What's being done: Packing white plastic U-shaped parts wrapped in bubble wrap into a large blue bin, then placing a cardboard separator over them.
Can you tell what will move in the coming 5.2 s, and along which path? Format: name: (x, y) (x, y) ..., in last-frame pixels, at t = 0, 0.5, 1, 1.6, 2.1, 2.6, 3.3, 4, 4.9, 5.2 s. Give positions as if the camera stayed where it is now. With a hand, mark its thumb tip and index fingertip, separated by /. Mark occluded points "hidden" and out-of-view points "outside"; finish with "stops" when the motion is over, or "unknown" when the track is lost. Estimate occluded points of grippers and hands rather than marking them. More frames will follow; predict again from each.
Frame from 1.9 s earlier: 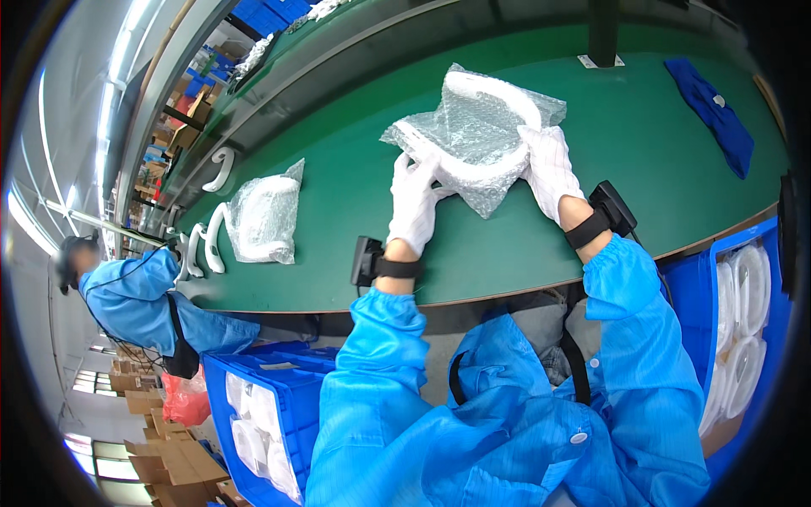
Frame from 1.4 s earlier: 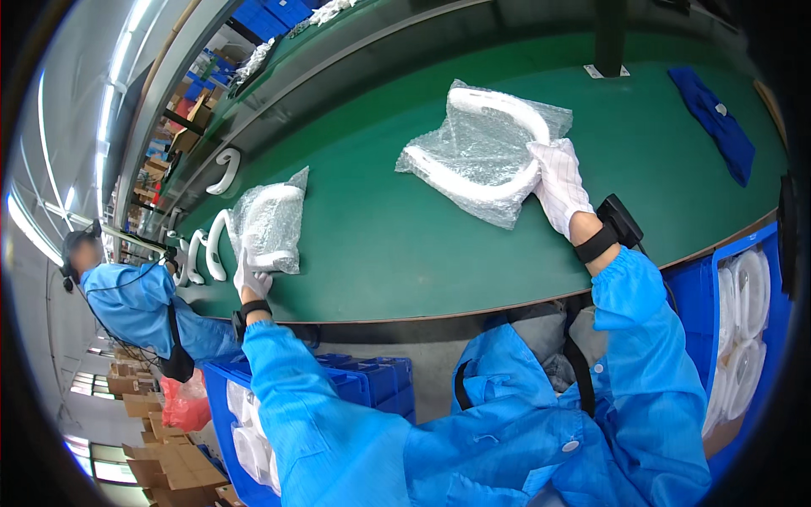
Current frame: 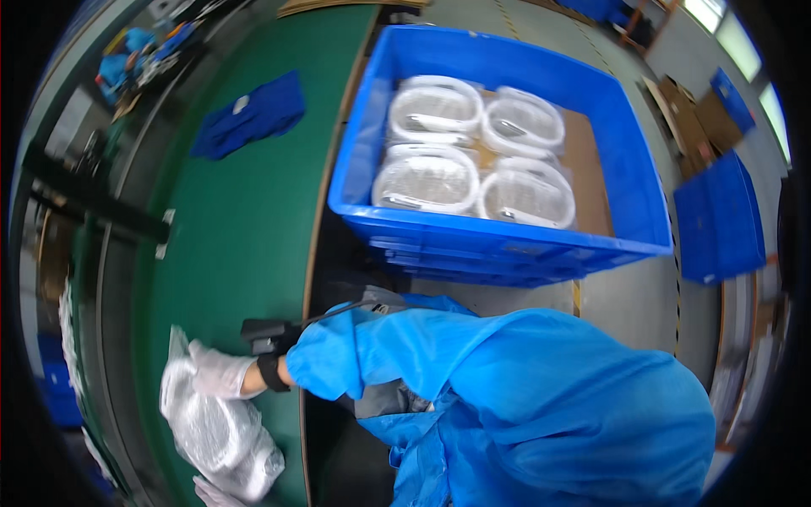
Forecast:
white U-shaped part in bubble wrap: (203, 408) (184, 376) (560, 88) (605, 137) (595, 140) (587, 142) (583, 137) hidden (587, 141) (587, 141)
white U-shaped part in bubble wrap: (250, 466) (239, 460) (223, 424) (223, 424) (223, 424) (223, 424) (223, 424) (223, 424) (197, 443) (206, 475)
left hand: (201, 485)/(200, 482) (194, 476)/(191, 469) (201, 420)/(198, 413) (212, 382)/(209, 377) (221, 358)/(219, 355) (221, 360)/(219, 356) (207, 406)/(205, 403) outside (201, 472)/(179, 482) (232, 486)/(187, 499)
right hand: (209, 386)/(219, 381) (191, 356)/(202, 361) (600, 118)/(603, 111) (608, 144)/(621, 151) (602, 173)/(607, 168) (593, 162)/(601, 168) (577, 151)/(583, 149) (211, 354)/(194, 341) (175, 438)/(107, 362) (214, 470)/(123, 473)

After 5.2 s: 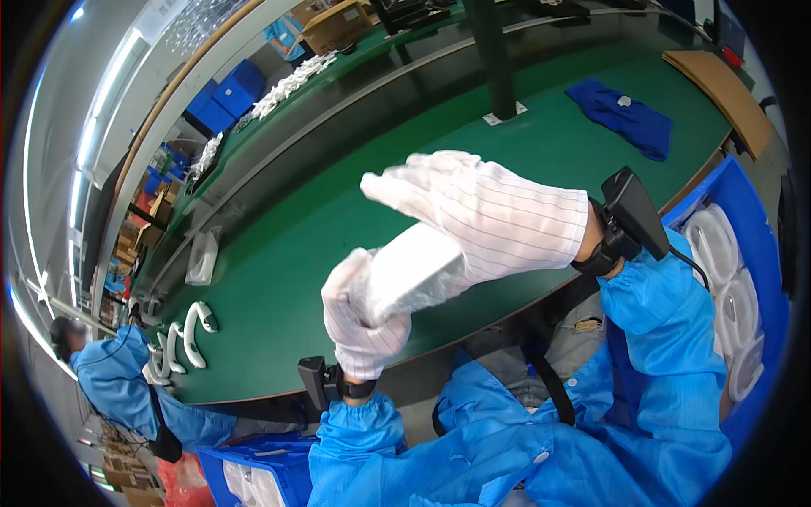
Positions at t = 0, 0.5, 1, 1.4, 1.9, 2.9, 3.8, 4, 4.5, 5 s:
white U-shaped part in bubble wrap: (412, 270) (761, 241) hidden hidden (720, 441) (698, 433) (697, 435) (681, 441) (700, 436) (699, 436)
left hand: (405, 297)/(354, 261) (710, 193)/(739, 113) unknown
right hand: (444, 275)/(380, 185) (737, 233)/(743, 217) unknown

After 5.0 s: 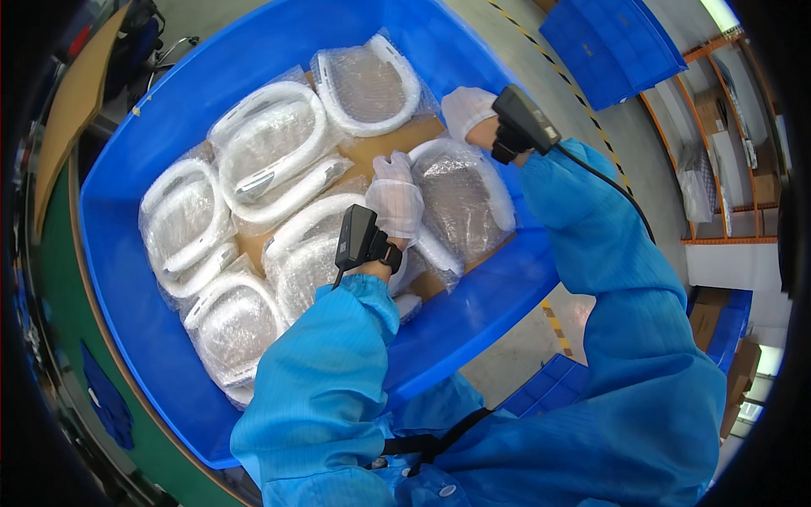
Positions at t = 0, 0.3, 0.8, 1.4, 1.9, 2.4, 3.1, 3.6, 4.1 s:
white U-shaped part in bubble wrap: (457, 205) (455, 201) (466, 206) (441, 220) hidden hidden (451, 199) stops
left hand: (411, 183)/(397, 160) (408, 185)/(394, 154) (415, 184)/(390, 145) outside outside outside outside outside unknown
right hand: (454, 118)/(460, 118) (459, 113)/(466, 113) (446, 125)/(453, 121) (407, 163)/(412, 155) (170, 455)/(169, 455) outside outside outside (77, 164)/(84, 165)

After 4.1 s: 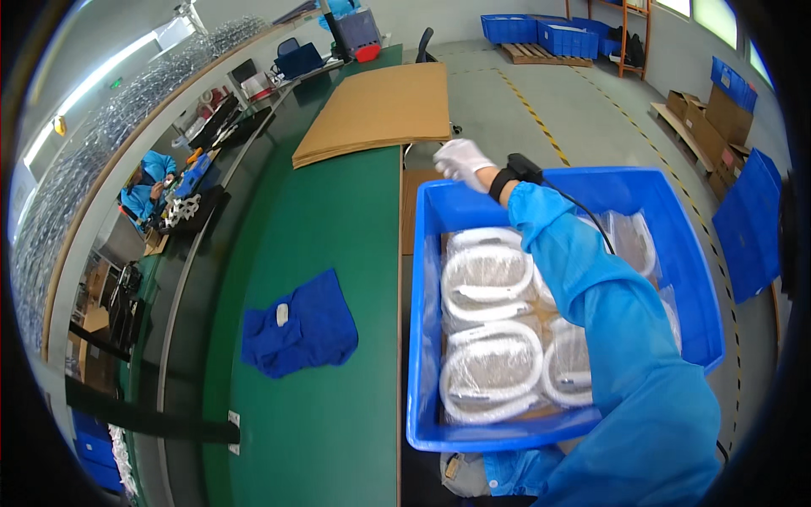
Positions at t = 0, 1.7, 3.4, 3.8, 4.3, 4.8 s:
brown cardboard sheet: (379, 108) (376, 110) (561, 82) (669, 115) (632, 251) (583, 345)
right hand: (436, 162)/(440, 168) (417, 123)/(419, 131) unknown

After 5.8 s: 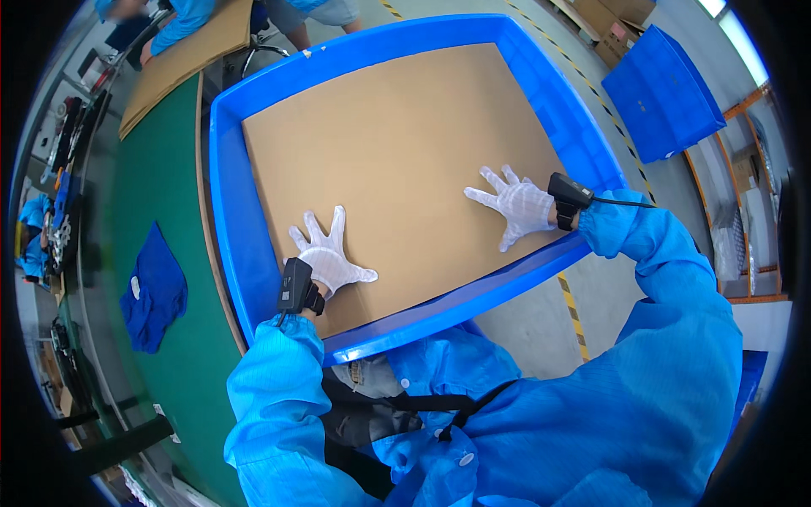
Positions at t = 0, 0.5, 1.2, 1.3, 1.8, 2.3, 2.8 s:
white U-shaped part in bubble wrap: outside outside outside outside outside outside (318, 462)
white U-shaped part in bubble wrap: hidden hidden hidden hidden hidden outside (160, 491)
brown cardboard sheet: (399, 180) (389, 179) (393, 169) (391, 173) (395, 184) (287, 291) (287, 291)
left hand: (373, 280)/(339, 215) (388, 285)/(359, 228) (382, 275)/(349, 231) (386, 275)/(350, 223) (386, 270)/(352, 215) (337, 407)/(299, 381) outside
right hand: (511, 252)/(476, 193) (469, 101)/(485, 75) (263, 159)/(265, 148) (274, 149)/(271, 143) (496, 93)/(497, 80) (352, 278)/(326, 266) (163, 466)/(158, 455)

